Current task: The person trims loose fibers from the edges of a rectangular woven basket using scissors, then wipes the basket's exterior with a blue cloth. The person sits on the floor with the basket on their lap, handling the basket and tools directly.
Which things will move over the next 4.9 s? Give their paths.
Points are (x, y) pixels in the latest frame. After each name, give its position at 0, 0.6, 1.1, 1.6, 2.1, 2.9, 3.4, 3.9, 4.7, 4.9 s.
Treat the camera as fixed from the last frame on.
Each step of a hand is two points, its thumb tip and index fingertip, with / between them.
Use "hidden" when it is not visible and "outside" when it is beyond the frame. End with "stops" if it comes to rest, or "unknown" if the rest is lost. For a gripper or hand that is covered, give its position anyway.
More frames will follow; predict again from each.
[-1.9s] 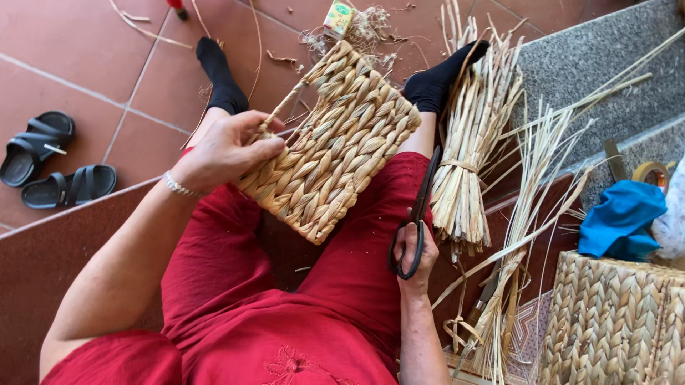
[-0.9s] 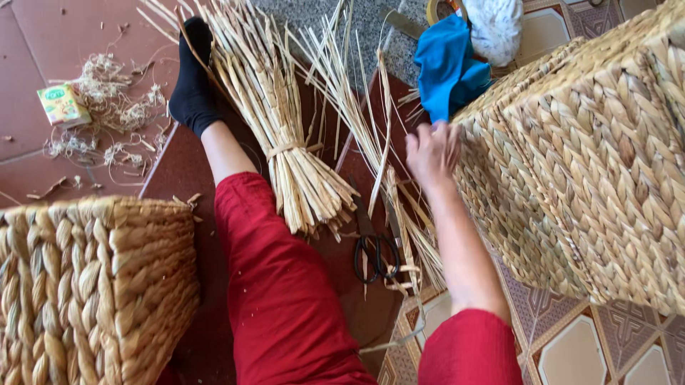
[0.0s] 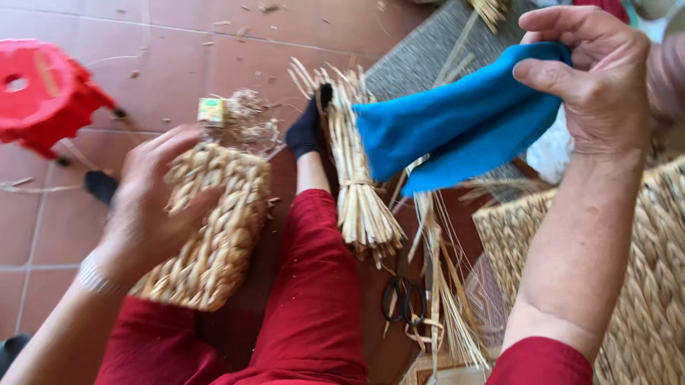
blue cloth: (460, 123) outside (222, 75) (227, 205) (232, 211) (270, 221) (226, 240) (252, 226) (250, 261) (283, 264)
left hand: (215, 188)/(190, 132) (224, 5)/outside outside (33, 222)/(25, 195) (65, 236)/(133, 241) (109, 302)/(132, 285) (91, 309)/(101, 283) (98, 317)/(124, 298) (147, 346)/(181, 308) (191, 352)/(182, 303)
right hand: (524, 63)/(534, 22) outside (454, 16)/outside (307, 115)/(302, 102) (302, 176)/(279, 189) (346, 161)/(341, 150) (175, 317)/(157, 276) (254, 219)/(264, 191) (144, 382)/(142, 282) (214, 343)/(215, 272)

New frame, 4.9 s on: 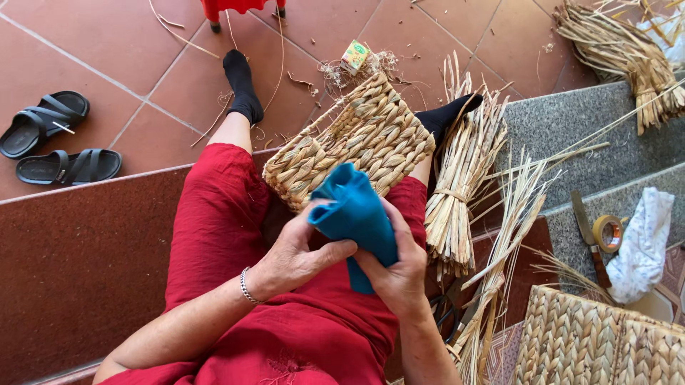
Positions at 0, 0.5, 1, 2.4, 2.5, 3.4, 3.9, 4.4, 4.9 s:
small rectangular woven basket: (351, 139) (351, 139) (342, 163) (371, 155) (348, 181) (367, 172) (344, 216) (332, 210) (342, 208)
blue cloth: (355, 219) (340, 236) (403, 142) (329, 172) (394, 111) (343, 201) (343, 195) (311, 196) (294, 236)
left hand: (347, 248)/(348, 210) (336, 240)/(339, 223) (298, 162)/(287, 145) (300, 147)/(313, 161) (295, 150)/(310, 165) (302, 153)/(310, 169) (304, 161)/(308, 184) (285, 164)/(293, 189) (295, 168)/(292, 198)
right hand: (353, 251)/(381, 203) (338, 297)/(362, 243) (411, 176)/(425, 146) (377, 190)/(361, 169) (415, 144)/(403, 118) (391, 223)/(369, 201) (379, 222)/(363, 206) (360, 218)/(337, 199) (348, 250)/(324, 238)

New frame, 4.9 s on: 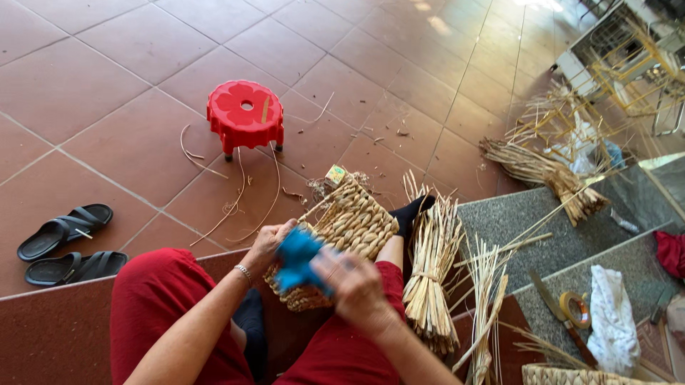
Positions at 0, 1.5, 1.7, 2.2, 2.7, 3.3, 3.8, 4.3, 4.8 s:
small rectangular woven basket: (337, 235) (349, 221) (337, 242) (351, 220) (359, 211) (355, 242) (352, 235) (350, 215) (351, 209)
blue cloth: (300, 260) (317, 248) (343, 211) (340, 214) (319, 225) (374, 169) (354, 191) (350, 236) (354, 257)
left hand: (301, 212)/(297, 237) (293, 213)/(299, 220) (290, 223)/(296, 234) (289, 212)/(301, 227) (290, 207)/(309, 234) (303, 217)/(326, 236) (294, 211)/(323, 227) (299, 212)/(305, 225) (312, 194)/(313, 190)
right hand: (344, 272)/(324, 259) (349, 263)/(340, 244) (367, 235)/(357, 215) (365, 240)/(357, 223) (349, 239)/(337, 224) (392, 190)/(382, 172) (381, 215)/(368, 200) (386, 256)/(374, 242) (378, 278)/(369, 259)

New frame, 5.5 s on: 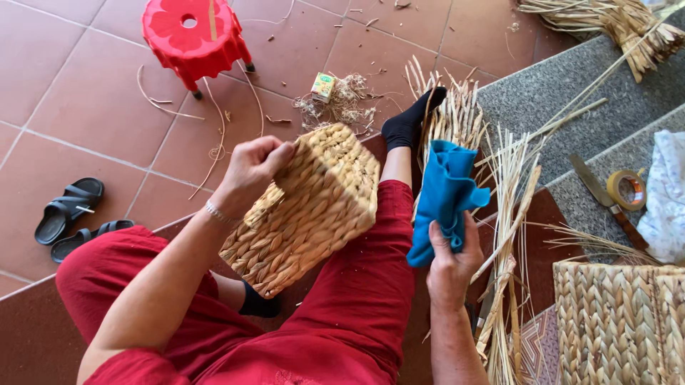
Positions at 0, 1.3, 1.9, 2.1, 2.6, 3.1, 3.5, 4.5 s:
small rectangular woven basket: (305, 209) (276, 198) (275, 198) (264, 212) (266, 205) (272, 201) (268, 188) (265, 194)
blue cloth: (446, 198) (213, 236) (220, 212) (303, 131) (303, 117) (278, 190) (241, 262) (322, 154)
left hand: (286, 149)/(288, 162) (190, 232)/(204, 243) (190, 229)/(202, 240) (185, 226)/(202, 237) (195, 223)/(208, 232) (204, 219)/(214, 230) (215, 205)/(231, 215) (226, 209)/(229, 189)
right hand: (430, 227)/(444, 208) (265, 243)/(243, 232) (271, 224)/(255, 215) (315, 160)/(301, 139) (318, 143)/(304, 119) (314, 210)/(290, 195) (287, 262)/(261, 252) (347, 182)/(331, 156)

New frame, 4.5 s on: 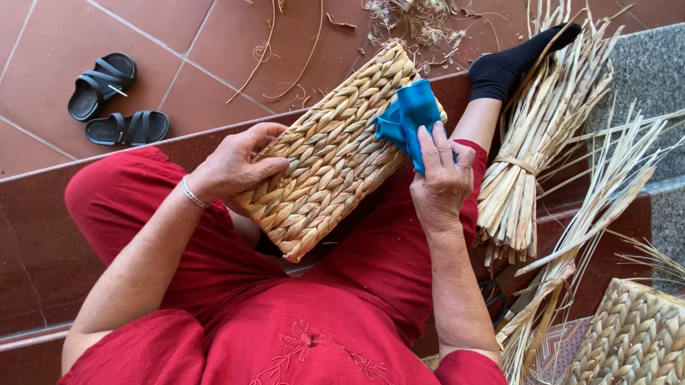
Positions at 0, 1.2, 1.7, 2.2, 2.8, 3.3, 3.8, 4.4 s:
small rectangular woven basket: (332, 155) (334, 144) (341, 142) (344, 140) (338, 144) (345, 143) (345, 148) (347, 152)
blue cloth: (411, 120) (397, 113) (400, 124) (460, 121) (447, 126) (446, 128) (443, 130) (452, 141)
left hand: (286, 165)/(291, 138) (323, 120)/(330, 109) (337, 137)/(329, 74) (352, 142)/(345, 71) (366, 93)/(352, 74) (382, 91)/(384, 53) (386, 99)/(388, 95) (381, 108)/(387, 101)
right hand: (429, 161)/(424, 127) (413, 157)/(401, 123) (416, 162)/(405, 131) (445, 148)/(466, 123) (441, 150)/(457, 126) (439, 151)/(454, 125) (438, 151)/(452, 127) (447, 165)/(466, 140)

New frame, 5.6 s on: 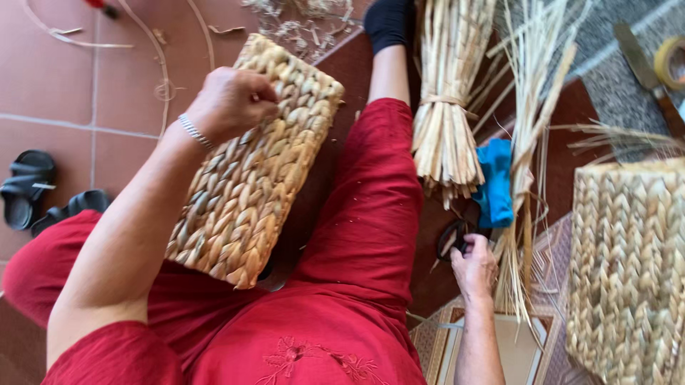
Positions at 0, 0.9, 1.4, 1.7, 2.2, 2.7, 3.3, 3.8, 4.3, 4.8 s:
small rectangular woven basket: (252, 166) (262, 167) (260, 168) (261, 166) (261, 169) (262, 165) (241, 169) (230, 172) (246, 166) (255, 166)
black-handled scissors: (458, 233) (350, 185) (327, 161) (328, 159) (322, 151) (331, 149) (438, 197) (435, 258) stops
left hand: (273, 107)/(274, 100) (295, 105)/(284, 101) (296, 106)/(287, 101) (291, 99)/(286, 98) (295, 107)/(289, 101) (209, 55)/(214, 31) (189, 179)/(195, 178) (159, 191)/(169, 186) (162, 196)/(176, 199) (168, 195)/(185, 197)
right hand: (452, 249)/(468, 237) (354, 223)/(371, 179) (331, 192)/(340, 151) (334, 190)/(341, 150) (320, 183)/(333, 133) (331, 182)/(339, 138) (422, 212)/(443, 191) (423, 271)/(448, 260) (469, 229)/(485, 219) (490, 187)/(506, 167)

